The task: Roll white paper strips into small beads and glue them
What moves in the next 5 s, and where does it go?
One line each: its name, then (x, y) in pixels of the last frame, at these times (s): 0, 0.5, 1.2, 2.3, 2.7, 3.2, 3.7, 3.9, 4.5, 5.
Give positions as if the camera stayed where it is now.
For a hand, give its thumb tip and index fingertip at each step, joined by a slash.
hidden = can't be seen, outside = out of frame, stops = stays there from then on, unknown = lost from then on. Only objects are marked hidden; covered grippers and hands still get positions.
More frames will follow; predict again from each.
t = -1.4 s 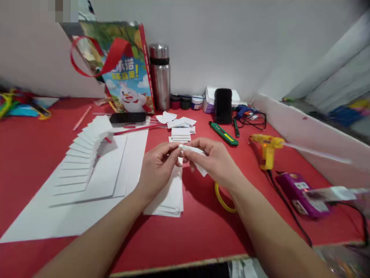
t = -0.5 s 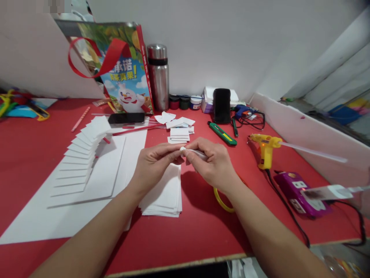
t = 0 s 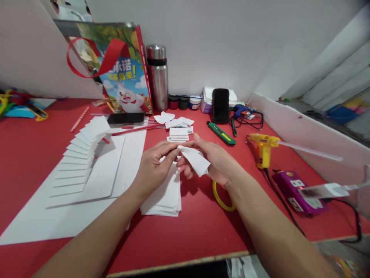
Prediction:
white rolled paper strip: (194, 158) (182, 147) (184, 147) (180, 147) (181, 149) (182, 148) (181, 149) (183, 150) (179, 147) (180, 148)
right hand: (177, 131)/(163, 147) (166, 147)/(167, 160) (169, 148)/(166, 157) (167, 153)/(163, 156) (167, 151)/(171, 163) (168, 149)/(165, 156) (166, 150)/(166, 160) (167, 144)/(165, 157) (164, 148)/(165, 160) (170, 155)/(167, 161)

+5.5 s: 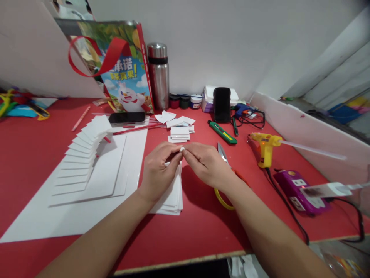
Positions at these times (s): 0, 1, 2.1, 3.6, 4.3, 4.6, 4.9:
left hand: (166, 153)/(170, 149) (166, 151)/(174, 144) (164, 148)/(171, 144) (164, 144)/(160, 140) (169, 151)/(166, 147) (164, 146)/(160, 139) (163, 146)/(163, 143)
right hand: (167, 150)/(170, 161) (168, 144)/(172, 161) (168, 146)/(167, 151) (163, 155)/(158, 148) (171, 149)/(168, 151) (170, 149)/(163, 145) (173, 156)/(167, 157)

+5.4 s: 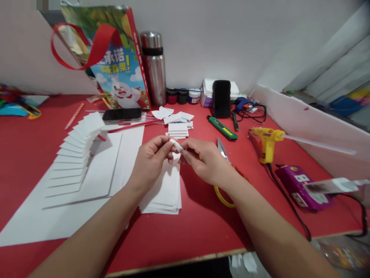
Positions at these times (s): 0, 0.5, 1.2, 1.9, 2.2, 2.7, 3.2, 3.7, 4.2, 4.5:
left hand: (159, 141)/(162, 142) (163, 144)/(160, 140) (162, 148)/(167, 144) (165, 145)/(166, 137) (164, 144)/(166, 137) (163, 147)/(168, 137) (165, 145)/(168, 137) (164, 142)/(166, 138) (161, 148)/(166, 136) (163, 147)/(167, 139)
right hand: (166, 151)/(163, 156) (167, 144)/(166, 157) (166, 146)/(169, 161) (167, 146)/(167, 158) (169, 141)/(171, 157) (167, 148)/(167, 160) (168, 147)/(163, 151) (169, 143)/(168, 150) (167, 144)/(164, 150) (168, 145)/(165, 148)

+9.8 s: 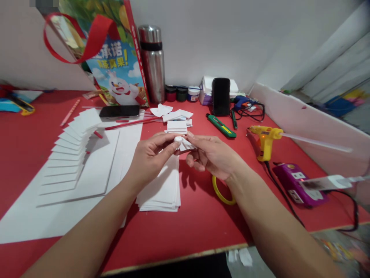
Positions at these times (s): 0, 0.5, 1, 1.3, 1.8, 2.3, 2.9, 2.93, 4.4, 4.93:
right hand: (169, 133)/(164, 141) (166, 141)/(163, 144) (165, 140)/(161, 141) (166, 140)/(166, 145) (166, 139)/(167, 146) (165, 141)/(162, 148) (167, 144)/(167, 153) (167, 143)/(167, 153) (167, 143)/(161, 139) (169, 144)/(162, 144)

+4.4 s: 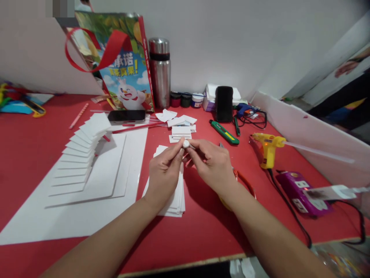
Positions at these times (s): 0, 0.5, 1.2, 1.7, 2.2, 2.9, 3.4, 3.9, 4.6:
white rolled paper strip: (186, 144) (189, 147) (184, 148) (185, 148) (183, 150) (187, 153) (182, 148) (182, 148) (185, 149)
left hand: (170, 151)/(174, 138) (172, 154)/(175, 141) (168, 146)/(172, 142) (168, 147)/(173, 142) (169, 150)/(170, 145) (169, 153)/(172, 150) (165, 149)/(166, 146) (165, 149)/(165, 145) (170, 150)/(170, 146)
right hand: (173, 149)/(167, 145) (174, 150)/(168, 150) (170, 151)/(166, 151) (170, 150)/(167, 149) (171, 153)/(166, 151) (172, 149)/(175, 156) (170, 152)/(173, 154) (169, 152)/(170, 146) (168, 151)/(170, 151)

